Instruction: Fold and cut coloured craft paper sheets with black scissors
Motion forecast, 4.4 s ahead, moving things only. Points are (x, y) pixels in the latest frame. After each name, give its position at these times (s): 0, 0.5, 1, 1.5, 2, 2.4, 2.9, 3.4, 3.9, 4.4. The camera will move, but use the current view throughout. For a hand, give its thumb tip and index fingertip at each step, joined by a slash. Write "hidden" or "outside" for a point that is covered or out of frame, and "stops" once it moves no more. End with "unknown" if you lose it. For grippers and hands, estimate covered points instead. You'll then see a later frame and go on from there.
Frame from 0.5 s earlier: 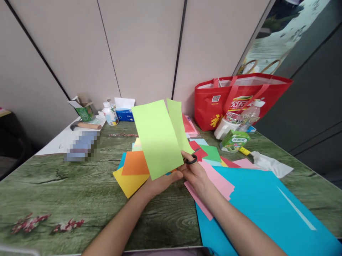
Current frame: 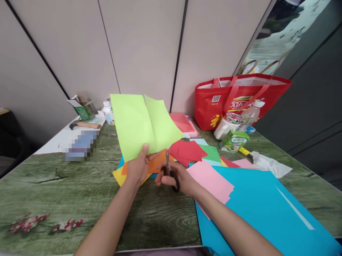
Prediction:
left hand: (151, 143)/(143, 135) (155, 147)/(155, 148) (155, 148)/(153, 148) stops
right hand: (162, 178)/(160, 170) (158, 183)/(157, 173) (157, 182)/(157, 171) (157, 182)/(156, 171) (157, 182)/(156, 170) (157, 184)/(157, 171) (157, 181)/(157, 171) stops

